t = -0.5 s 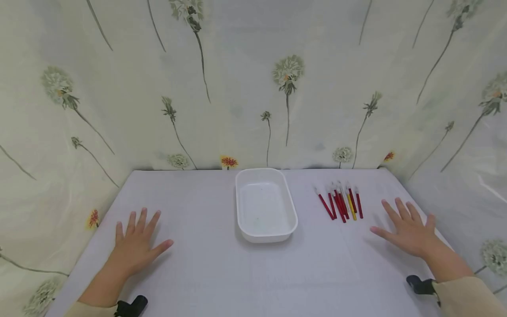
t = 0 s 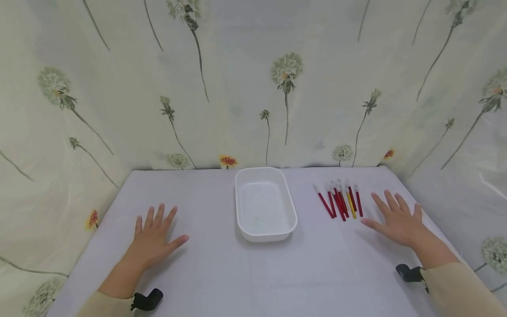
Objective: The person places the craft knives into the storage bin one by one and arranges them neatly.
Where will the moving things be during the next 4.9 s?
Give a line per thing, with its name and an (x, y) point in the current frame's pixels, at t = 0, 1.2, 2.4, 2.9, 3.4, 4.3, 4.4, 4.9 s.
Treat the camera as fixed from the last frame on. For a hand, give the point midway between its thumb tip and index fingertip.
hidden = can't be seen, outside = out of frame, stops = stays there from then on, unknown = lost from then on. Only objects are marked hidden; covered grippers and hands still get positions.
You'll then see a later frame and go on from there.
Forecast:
left hand: (194, 220) (233, 210) (252, 205) (255, 208) stops
right hand: (373, 204) (363, 198) (365, 192) (362, 194) (362, 196) (365, 192) stops

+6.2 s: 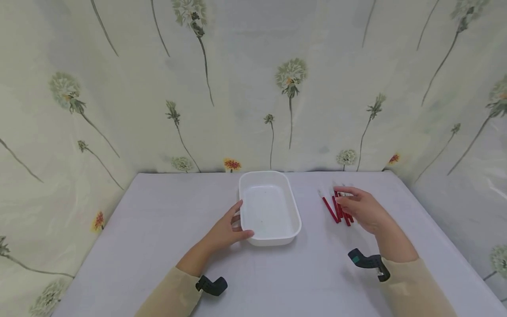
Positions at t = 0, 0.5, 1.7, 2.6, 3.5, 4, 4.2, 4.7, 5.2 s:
red craft knife: (338, 201) (320, 195) (271, 200) (258, 207) (257, 209) (256, 211) stops
right hand: (341, 192) (324, 186) (276, 192) (265, 199) (263, 203) (263, 203) (264, 202) (267, 197) (280, 191)

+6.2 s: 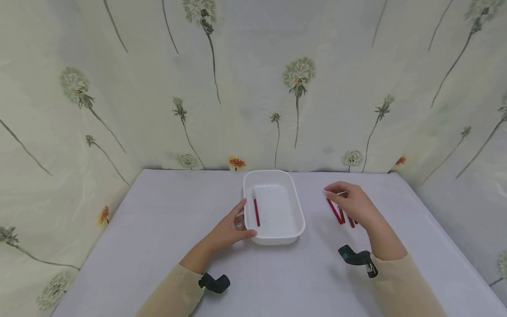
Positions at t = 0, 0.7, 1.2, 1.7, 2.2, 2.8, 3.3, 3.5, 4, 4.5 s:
red craft knife: (361, 203) (361, 203) (361, 203) (361, 203) (362, 202) (362, 203) (363, 204) (362, 204) (355, 199) (340, 197)
right hand: (332, 191) (360, 193) (367, 197) (368, 200) (368, 200) (366, 201) (368, 201) (367, 201) (360, 196) (345, 194)

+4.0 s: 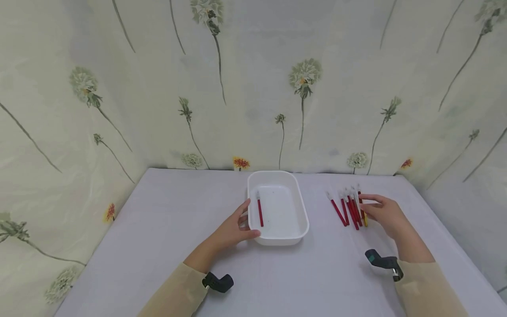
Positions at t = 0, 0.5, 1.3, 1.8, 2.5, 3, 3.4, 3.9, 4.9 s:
red craft knife: (360, 202) (345, 199) (310, 197) (289, 197) (273, 200) (269, 204) (268, 205) (266, 206) (261, 210)
right hand: (365, 198) (350, 196) (316, 194) (296, 194) (281, 198) (277, 202) (276, 203) (274, 204) (276, 200)

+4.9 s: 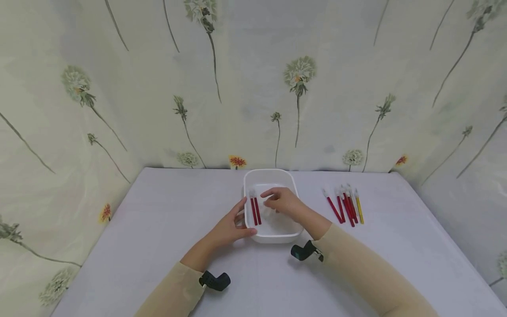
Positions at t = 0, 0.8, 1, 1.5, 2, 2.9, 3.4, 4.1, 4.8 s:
right hand: (272, 198) (297, 191) (306, 189) (330, 187) (350, 189) (364, 198) (364, 201) stops

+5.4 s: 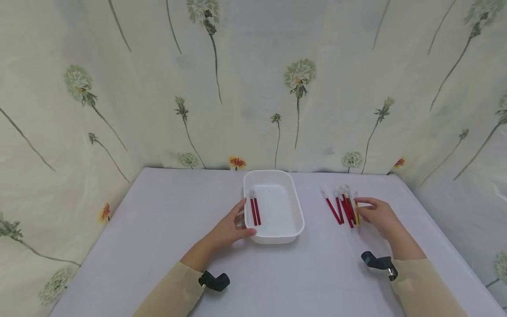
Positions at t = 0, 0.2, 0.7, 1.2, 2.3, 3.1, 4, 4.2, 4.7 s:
gold craft knife: (357, 210) (352, 208) (341, 204) (325, 200) (281, 200) (266, 203) (264, 206) (264, 206) (260, 208)
right hand: (360, 202) (357, 199) (345, 195) (330, 191) (287, 192) (272, 198) (269, 201) stops

